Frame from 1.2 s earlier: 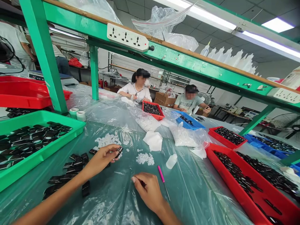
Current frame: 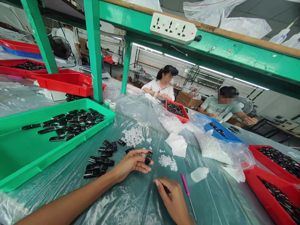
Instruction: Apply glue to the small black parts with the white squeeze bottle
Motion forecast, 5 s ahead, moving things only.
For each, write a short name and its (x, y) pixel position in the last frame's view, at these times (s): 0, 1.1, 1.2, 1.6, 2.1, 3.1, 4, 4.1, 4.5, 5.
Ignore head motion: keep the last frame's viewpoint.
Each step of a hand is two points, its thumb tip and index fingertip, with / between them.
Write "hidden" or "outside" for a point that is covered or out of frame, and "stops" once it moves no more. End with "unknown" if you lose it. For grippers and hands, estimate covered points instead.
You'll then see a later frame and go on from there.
small black plastic part: (149, 158) (153, 170) (155, 172) (157, 172) (154, 176) (148, 175) (153, 178) stops
white squeeze bottle: (199, 174) (199, 174) (199, 174) (199, 174) (199, 174) (200, 172) (175, 177) (174, 178) (175, 179) (176, 182)
left hand: (147, 156)/(150, 152) (154, 175)/(156, 168) (154, 177)/(157, 172) (154, 176)/(160, 166) (155, 180)/(163, 170) (156, 181)/(160, 175) (157, 185)/(160, 178) stops
right hand: (158, 181)/(153, 186) (164, 176)/(162, 168) (163, 177)/(162, 166) (161, 176)/(161, 167) (160, 180)/(160, 169) (196, 173)/(197, 169) (184, 170)/(176, 174) (183, 170)/(176, 175) (180, 172)/(174, 175) (178, 177)/(176, 178)

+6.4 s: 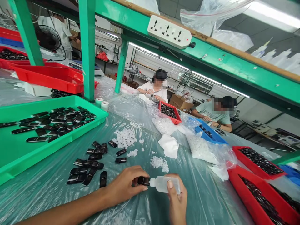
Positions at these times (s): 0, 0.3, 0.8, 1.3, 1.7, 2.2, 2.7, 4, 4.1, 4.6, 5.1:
left hand: (148, 188)/(151, 183) (148, 187)/(149, 184) (149, 185)/(152, 180) (148, 188)/(154, 177) (148, 186)/(154, 177) (148, 186)/(154, 177) (148, 187)/(153, 176) (147, 187)/(153, 174) (147, 186)/(153, 174) (146, 187)/(152, 181) (146, 187)/(152, 181)
right hand: (170, 180)/(167, 181) (168, 181)/(166, 179) (170, 180)/(168, 180) (172, 180)/(169, 180) (172, 178)/(168, 180) (173, 178)/(168, 179) (173, 179)/(169, 179) (173, 177)/(168, 180) stops

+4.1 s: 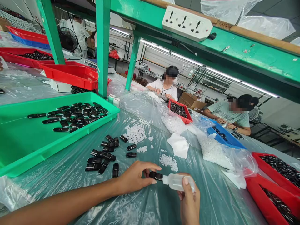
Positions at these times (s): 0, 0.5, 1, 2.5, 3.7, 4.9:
left hand: (156, 182)/(162, 170) (156, 182)/(162, 178) (156, 182)/(162, 178) (157, 182)/(165, 176) (158, 186)/(159, 179) (156, 181)/(164, 177)
right hand: (184, 176)/(178, 178) (184, 174)/(176, 175) (183, 174)/(174, 175) (184, 173)/(174, 175) (178, 182)/(178, 179) (189, 174)/(177, 172)

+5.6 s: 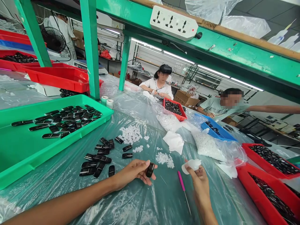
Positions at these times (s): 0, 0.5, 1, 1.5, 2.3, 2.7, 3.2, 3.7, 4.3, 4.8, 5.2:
small black plastic part: (150, 169) (151, 179) (152, 189) (149, 178) (150, 174) (148, 173) (146, 201) (147, 202) (147, 204) (147, 205) (148, 206)
small black plastic part: (127, 148) (127, 148) (127, 148) (127, 148) (127, 148) (127, 148) (127, 148) (127, 148) (127, 148) (120, 154) (114, 159)
pile of small white plastic pieces: (131, 134) (131, 134) (131, 134) (131, 134) (131, 134) (131, 134) (131, 134) (130, 136) (133, 143) (135, 141) (137, 144)
left hand: (151, 161)/(159, 168) (154, 177)/(159, 183) (154, 196)/(161, 195) (154, 183)/(159, 185) (154, 177)/(152, 186) (154, 175)/(149, 187) (149, 210)/(153, 213) (146, 208)/(151, 209) (149, 212)/(156, 211) (149, 215)/(157, 209) (149, 215)/(158, 212)
right hand: (188, 164)/(192, 161) (193, 166)/(205, 160) (149, 148)/(145, 145) (158, 151)/(154, 147) (157, 175)/(154, 167) (156, 178)/(152, 168) (131, 140)/(131, 135) (128, 133)/(129, 128) (139, 147)/(139, 146) (122, 158)/(117, 150) (122, 159)/(115, 154)

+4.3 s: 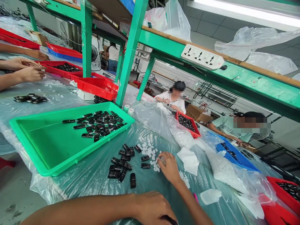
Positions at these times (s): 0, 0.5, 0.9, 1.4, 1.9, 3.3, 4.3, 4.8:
small black plastic part: (169, 219) (168, 221) (169, 222) (169, 221) (170, 221) (171, 200) (173, 191) (175, 188)
small black plastic part: (145, 158) (139, 162) (135, 166) stops
pile of small white plastic pieces: (150, 153) (154, 152) (155, 154) (157, 159) stops
small white plastic piece: hidden hidden hidden hidden hidden hidden (181, 178) (177, 188)
left hand: outside outside outside outside outside (181, 211)/(182, 210) (178, 188)/(178, 194) (180, 193)/(177, 202)
right hand: (159, 158)/(158, 157) (144, 166)/(140, 158) (144, 167)/(137, 161) (172, 157)/(173, 153) (170, 158)/(171, 156) (179, 176)/(176, 177) (182, 177)/(180, 177) (183, 189)/(180, 188)

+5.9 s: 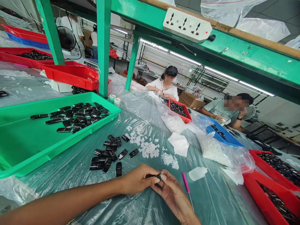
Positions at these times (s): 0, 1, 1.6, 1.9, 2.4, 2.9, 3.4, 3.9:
small black plastic part: (156, 177) (154, 175) (136, 132) hidden hidden hidden hidden hidden
small black plastic part: (134, 153) (134, 153) (134, 153) (134, 153) (133, 153) (148, 145) (153, 148) (125, 138)
left hand: (163, 181)/(163, 188) (160, 173)/(161, 181) (142, 133)/(139, 132) (113, 107)/(108, 98) (135, 155)/(134, 153) (152, 145)/(153, 152) (156, 147)/(158, 152) (129, 141)/(127, 142)
right hand: (163, 175)/(163, 173) (159, 174)/(158, 169) (161, 177)/(159, 175) (156, 181)/(153, 178) (155, 184)/(151, 184) (159, 182)/(153, 181) (159, 181)/(153, 177) (158, 183)/(153, 181)

